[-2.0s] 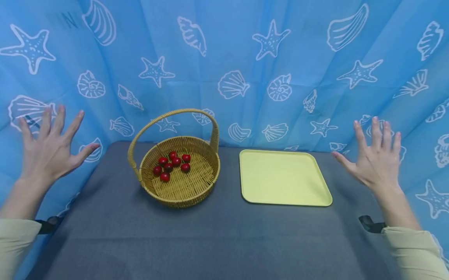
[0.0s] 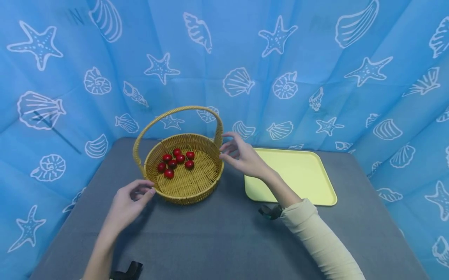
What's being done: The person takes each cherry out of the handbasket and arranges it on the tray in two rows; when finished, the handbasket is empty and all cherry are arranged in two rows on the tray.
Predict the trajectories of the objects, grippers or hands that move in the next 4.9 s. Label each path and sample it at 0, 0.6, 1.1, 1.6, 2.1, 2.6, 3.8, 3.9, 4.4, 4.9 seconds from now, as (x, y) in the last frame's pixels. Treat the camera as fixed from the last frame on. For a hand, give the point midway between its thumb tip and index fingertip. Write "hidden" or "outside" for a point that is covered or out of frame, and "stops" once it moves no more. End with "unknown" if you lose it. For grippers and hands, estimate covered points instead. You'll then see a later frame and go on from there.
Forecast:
red cherry: (189, 165) (189, 165) (189, 165) (189, 165) (189, 165) (188, 162) (196, 153) (200, 154) (234, 149) (255, 153)
right hand: (224, 145) (195, 148) (190, 147) (192, 149) (189, 161) (191, 165) (198, 156) (202, 156) (237, 151) (258, 154)

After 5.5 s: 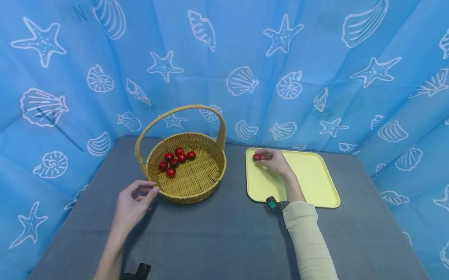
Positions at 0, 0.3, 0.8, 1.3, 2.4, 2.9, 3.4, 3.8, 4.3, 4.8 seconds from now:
right hand: (260, 158) (260, 158) (261, 154) (254, 145) (205, 146) (194, 142) (193, 146) (193, 149) (194, 156) (194, 154)

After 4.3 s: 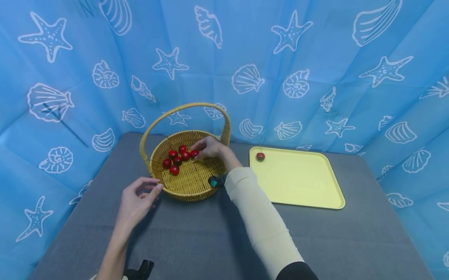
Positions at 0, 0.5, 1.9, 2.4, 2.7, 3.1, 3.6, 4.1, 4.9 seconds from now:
red cherry: (194, 154) (195, 152) (237, 148) (266, 148) (274, 152) (271, 156) stops
right hand: (198, 154) (198, 152) (240, 149) (269, 149) (277, 152) (275, 155) (275, 155) (278, 150) (263, 142)

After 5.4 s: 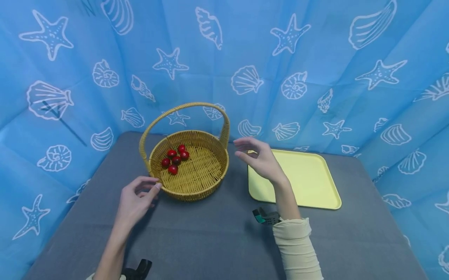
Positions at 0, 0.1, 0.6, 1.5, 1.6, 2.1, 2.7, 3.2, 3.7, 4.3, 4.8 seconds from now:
red cherry: (184, 155) (184, 155) (184, 155) (184, 155) (184, 155) (184, 155) (187, 157) (189, 155) (193, 151) (212, 152) (252, 151)
right hand: (239, 148) (234, 151) (214, 151) (190, 141) (189, 143) (190, 153) (190, 158) (191, 156) (196, 151) (215, 153) (254, 154)

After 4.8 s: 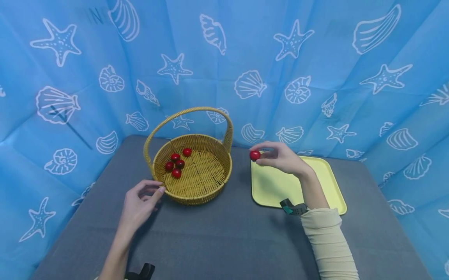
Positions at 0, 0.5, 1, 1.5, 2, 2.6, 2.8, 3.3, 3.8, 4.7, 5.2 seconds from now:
red cherry: (255, 156) (282, 158) (286, 161) stops
right hand: (257, 158) (284, 159) (290, 161) (291, 160) (285, 155) (261, 154) (250, 155) (222, 163) (196, 163) (180, 158) (181, 163)

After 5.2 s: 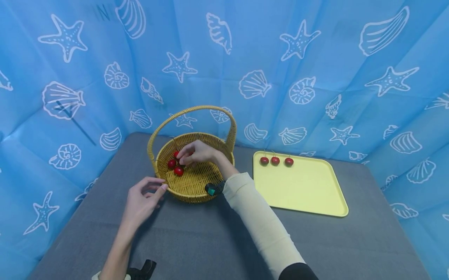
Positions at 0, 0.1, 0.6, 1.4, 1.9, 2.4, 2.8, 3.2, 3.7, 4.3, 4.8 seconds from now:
red cherry: (178, 171) (178, 171) (175, 174) (174, 176) (189, 162) (219, 157) (258, 162) (287, 160) (303, 163) stops
right hand: (184, 161) (184, 163) (183, 172) (179, 176) (192, 165) (221, 160) (259, 166) (290, 161) (305, 163) (305, 163) (301, 157)

